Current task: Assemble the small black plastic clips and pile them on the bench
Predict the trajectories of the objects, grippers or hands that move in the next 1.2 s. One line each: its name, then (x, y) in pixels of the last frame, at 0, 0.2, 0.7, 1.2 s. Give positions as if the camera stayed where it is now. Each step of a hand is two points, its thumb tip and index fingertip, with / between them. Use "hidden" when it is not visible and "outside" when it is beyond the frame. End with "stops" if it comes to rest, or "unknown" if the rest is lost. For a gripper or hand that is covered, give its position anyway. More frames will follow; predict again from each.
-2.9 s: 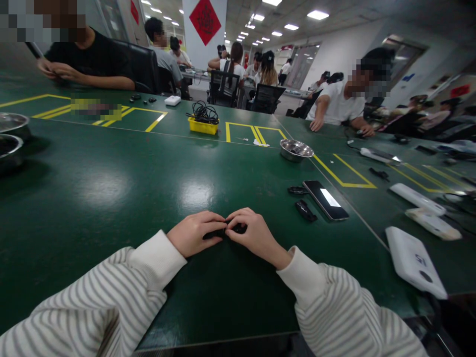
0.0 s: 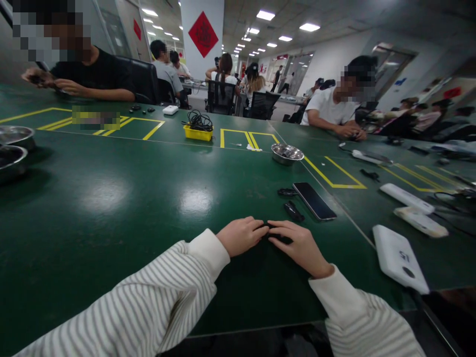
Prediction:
small black plastic clip: (269, 230) (295, 233) (321, 227) hidden
left hand: (261, 237)/(268, 231) (282, 236)/(290, 230) (257, 248)/(275, 231) (216, 238)/(232, 223)
right hand: (273, 238)/(269, 234) (292, 238)/(300, 238) (308, 226)/(315, 226) (278, 196)/(276, 192)

